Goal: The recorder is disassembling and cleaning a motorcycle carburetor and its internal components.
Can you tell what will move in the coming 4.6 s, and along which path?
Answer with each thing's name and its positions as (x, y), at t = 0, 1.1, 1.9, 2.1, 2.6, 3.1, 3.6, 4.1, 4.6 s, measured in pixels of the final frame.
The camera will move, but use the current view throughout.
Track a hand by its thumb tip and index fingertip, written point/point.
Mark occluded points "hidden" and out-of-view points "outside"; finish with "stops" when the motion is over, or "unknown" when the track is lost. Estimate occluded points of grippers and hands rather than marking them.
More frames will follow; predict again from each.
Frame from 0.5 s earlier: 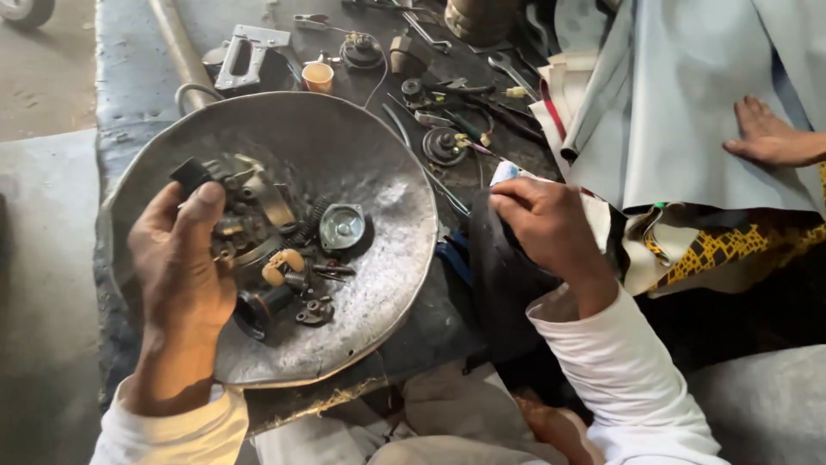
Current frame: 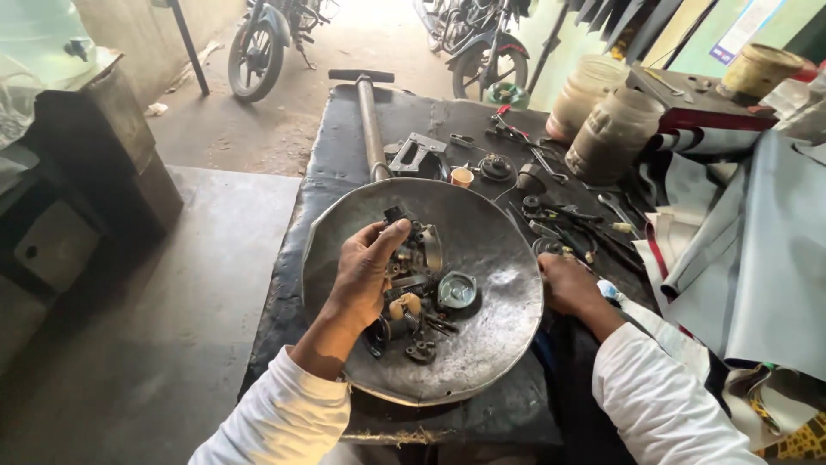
metal carburetor body: (410, 245) (373, 216) (370, 224) (369, 222) (369, 224) (376, 227) (379, 227) (382, 231) (379, 225)
long screwdriver with orange handle: hidden (637, 274) (535, 349) (514, 348) (515, 347) (515, 355) (520, 349) (528, 349) (510, 351)
left hand: (401, 224)/(408, 225) (400, 226)/(373, 193) (395, 240)/(362, 199) (395, 238)/(361, 197) (395, 241)/(363, 199) (397, 248)/(368, 201) (404, 251)/(374, 204) stops
right hand: (529, 277)/(537, 269) (631, 241)/(607, 251) (595, 444)/(590, 393) (590, 427)/(591, 399) (592, 414)/(595, 389) (598, 418)/(585, 390) (589, 429)/(593, 406) (586, 418)/(588, 392) (590, 413)/(575, 396)

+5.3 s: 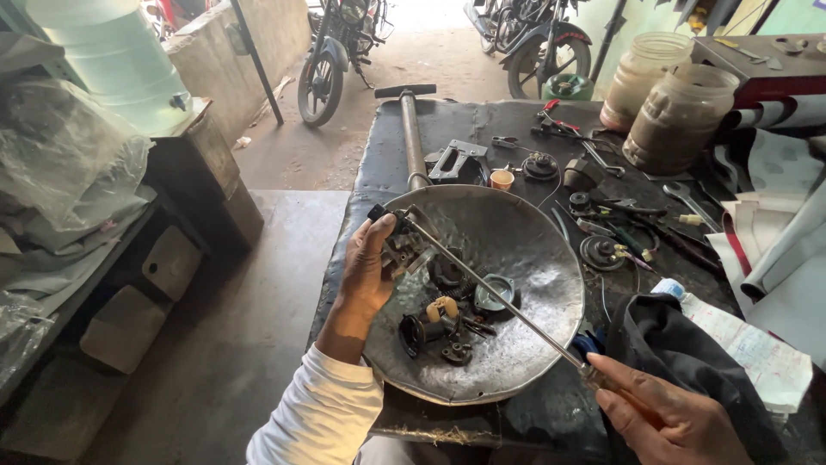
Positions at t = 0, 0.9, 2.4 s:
metal carburetor body: (398, 242) (400, 233) (486, 305)
long screwdriver with orange handle: (529, 323) (549, 331) (599, 399)
left hand: (389, 216)/(396, 216) (410, 231)/(401, 209) (481, 341)/(503, 258)
right hand: (608, 403)/(600, 362) (632, 415)/(622, 373) (653, 430)/(652, 385)

